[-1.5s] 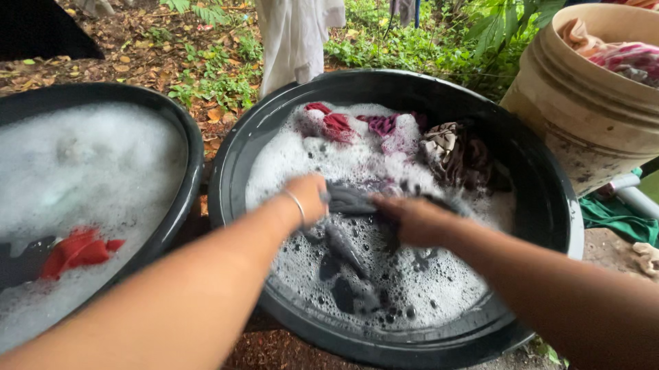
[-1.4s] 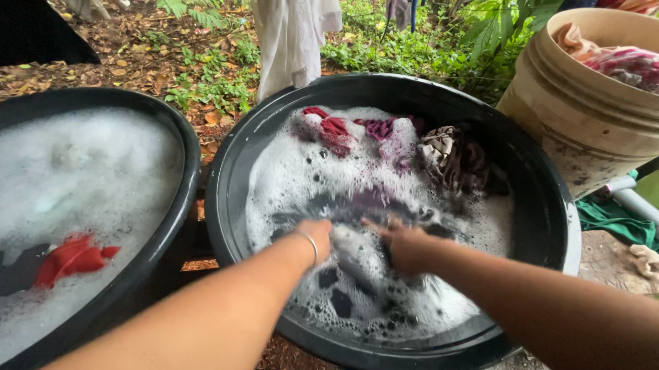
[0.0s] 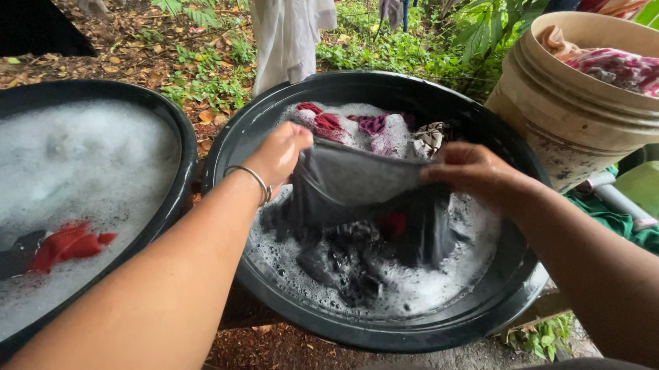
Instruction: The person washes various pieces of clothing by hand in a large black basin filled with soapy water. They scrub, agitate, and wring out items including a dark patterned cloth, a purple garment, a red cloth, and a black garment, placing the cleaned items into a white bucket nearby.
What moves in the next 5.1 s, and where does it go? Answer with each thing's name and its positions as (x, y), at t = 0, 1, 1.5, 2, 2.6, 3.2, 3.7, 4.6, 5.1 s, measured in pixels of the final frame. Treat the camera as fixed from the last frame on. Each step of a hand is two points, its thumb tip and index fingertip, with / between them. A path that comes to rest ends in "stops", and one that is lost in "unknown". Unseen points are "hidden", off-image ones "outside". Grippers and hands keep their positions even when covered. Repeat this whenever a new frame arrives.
dark gray garment with red print: (366, 200) (359, 264) (356, 213) (368, 203) (365, 248) (365, 211) (399, 148) (359, 230) (355, 227)
left hand: (314, 142)/(313, 141) (315, 251)/(325, 225) (266, 179)/(297, 161) (272, 153)/(295, 152) (323, 267)/(339, 245) (320, 144)/(328, 139) (402, 57)/(407, 61) (328, 238)/(345, 194) (333, 226)/(329, 201)
right hand: (424, 178)/(429, 177) (400, 268)/(385, 252) (449, 195)/(427, 176) (472, 182)/(447, 169) (404, 283)/(381, 267) (438, 190)/(429, 175) (355, 221)/(393, 161) (394, 239)/(385, 230) (383, 233)/(377, 222)

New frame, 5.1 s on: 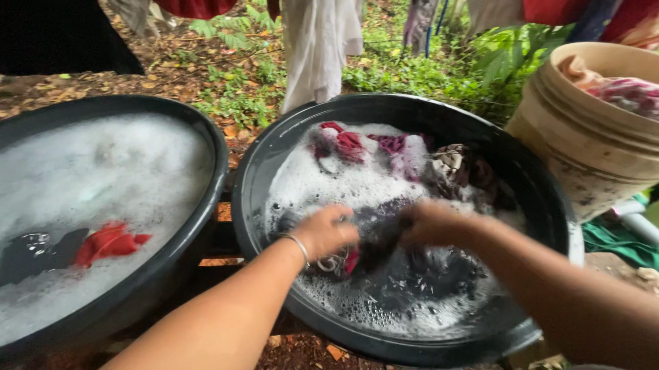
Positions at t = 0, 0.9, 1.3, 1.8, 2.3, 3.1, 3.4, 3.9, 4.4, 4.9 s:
dark gray garment with red print: (373, 242) (391, 246) (386, 208) (404, 162) (411, 170) (438, 163) (475, 205) (432, 227) (475, 160) (584, 71)
left hand: (351, 239)/(348, 215) (347, 195)/(337, 179) (369, 245)/(330, 178) (410, 157)/(386, 125) (410, 204)/(408, 169) (470, 143)/(464, 133) (499, 211)/(499, 204) (485, 282)/(483, 281) (401, 147)/(407, 167) (386, 175)/(384, 178)
right hand: (400, 248)/(394, 237) (387, 278)/(376, 254) (399, 174)/(368, 127) (487, 140)/(465, 144) (484, 120)/(443, 127) (439, 136)/(410, 134) (407, 164)/(396, 171) (401, 214)/(404, 208) (568, 117)/(547, 118) (507, 130)/(525, 118)

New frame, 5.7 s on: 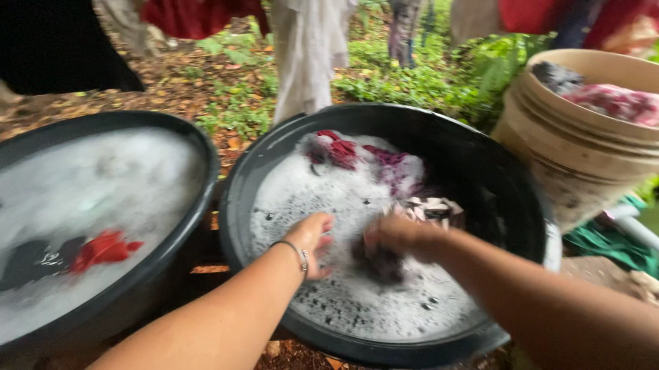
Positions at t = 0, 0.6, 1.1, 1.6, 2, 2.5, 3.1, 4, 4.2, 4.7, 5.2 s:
dark brown garment with white pattern: (407, 231) (343, 198) (308, 214) (355, 241) (378, 227) (430, 273) (460, 237) (411, 225) (401, 224) (387, 244) (335, 272)
left hand: (332, 218)/(336, 226) (314, 155)/(338, 165) (324, 152)/(320, 161) (352, 218)/(337, 178) (364, 310)/(368, 263) (407, 200)/(388, 214) (318, 165)/(358, 175) (323, 182)/(311, 166) (360, 232)/(348, 215) (333, 302)/(349, 290) (340, 196)/(371, 195)
right hand: (373, 243)/(370, 248) (391, 124)/(358, 136) (400, 288)/(388, 266) (428, 218)/(425, 202) (404, 294)/(399, 272) (412, 229)/(404, 216) (388, 185)/(373, 182) (469, 182)/(483, 165) (419, 242)/(411, 227) (400, 312)/(402, 299) (312, 232)/(323, 222)

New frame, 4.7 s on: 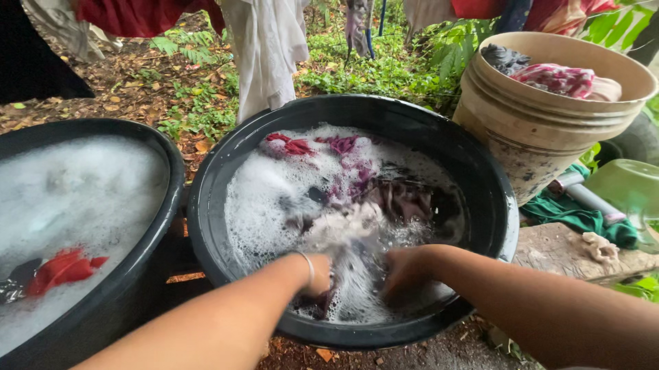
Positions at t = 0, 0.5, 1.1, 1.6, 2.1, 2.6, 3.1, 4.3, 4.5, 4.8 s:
dark brown garment with white pattern: (366, 226) (324, 243) (362, 198) (389, 207) (364, 223) (372, 256) (387, 194) (361, 219) (367, 216) (350, 249)
left hand: (320, 292)/(335, 279) (317, 186)/(348, 183) (310, 151)/(310, 166) (371, 180)/(350, 153) (344, 305)/(360, 273) (406, 211)/(398, 202) (349, 208)/(345, 203) (304, 207)/(323, 178) (309, 206)/(318, 173) (337, 267)/(341, 233)
right hand: (385, 294)/(386, 282) (292, 223)/(302, 213) (431, 180)/(429, 179) (430, 186)/(423, 177) (396, 306)/(410, 309) (392, 229)/(386, 213) (450, 95)/(459, 64) (419, 190)/(426, 181) (429, 208)/(424, 177) (372, 273)/(359, 228)

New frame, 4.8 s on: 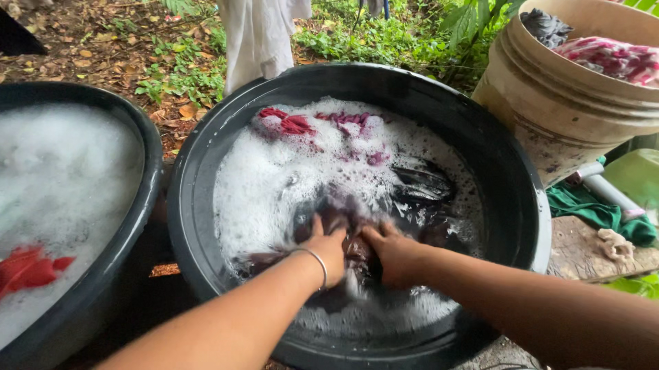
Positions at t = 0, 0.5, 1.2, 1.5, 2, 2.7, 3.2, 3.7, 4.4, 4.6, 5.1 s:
dark brown garment with white pattern: (352, 247) (359, 252) (388, 209) (387, 195) (377, 236) (361, 256) (369, 230) (381, 249) (350, 151) (365, 136) (343, 238)
left hand: (336, 267)/(343, 226) (331, 270)/(347, 245) (332, 187)/(337, 140) (318, 102)/(319, 79) (287, 210)/(284, 202) (325, 274)/(321, 250) (294, 217)/(289, 220) (412, 178)/(408, 181) outside (172, 10)/(183, 20) (327, 263)/(333, 242)
right hand: (376, 277)/(364, 223) (387, 283)/(366, 247) (443, 224)/(449, 155) (510, 119)/(490, 65) (472, 222)/(460, 200) (396, 268)/(376, 246) (442, 212)/(413, 174) (392, 151)/(380, 121) (480, 107)/(474, 98) (543, 50)/(530, 25) (388, 278)/(374, 230)

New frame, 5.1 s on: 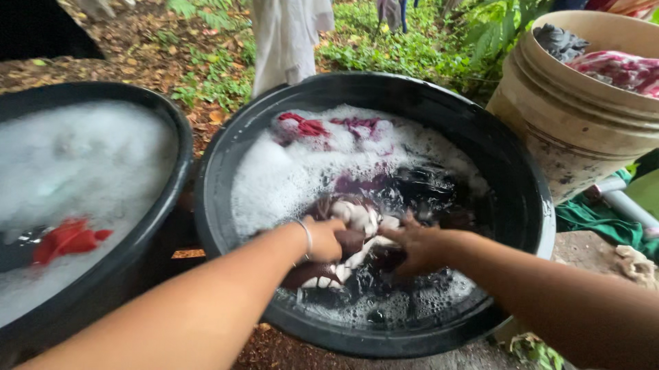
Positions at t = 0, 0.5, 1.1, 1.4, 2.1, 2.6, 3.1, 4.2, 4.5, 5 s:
dark brown garment with white pattern: (352, 236) (365, 232) (394, 113) (368, 96) (339, 226) (372, 217) (390, 82) (391, 134) (406, 120) (475, 200)
left hand: (336, 259)/(344, 241) (348, 265)/(349, 259) outside outside (309, 215)/(287, 178) (318, 230)/(263, 129) (374, 166)/(364, 147) (292, 119)/(369, 115) (374, 77)/(357, 74) (482, 190)/(484, 177)
right hand: (393, 275)/(382, 231) (394, 261)/(383, 222) (384, 276)/(382, 210) (388, 167)/(389, 154) (401, 256)/(369, 231) (407, 207)/(374, 177) outside (445, 70)/(405, 68) (466, 74)/(400, 80) (413, 129)/(387, 118)

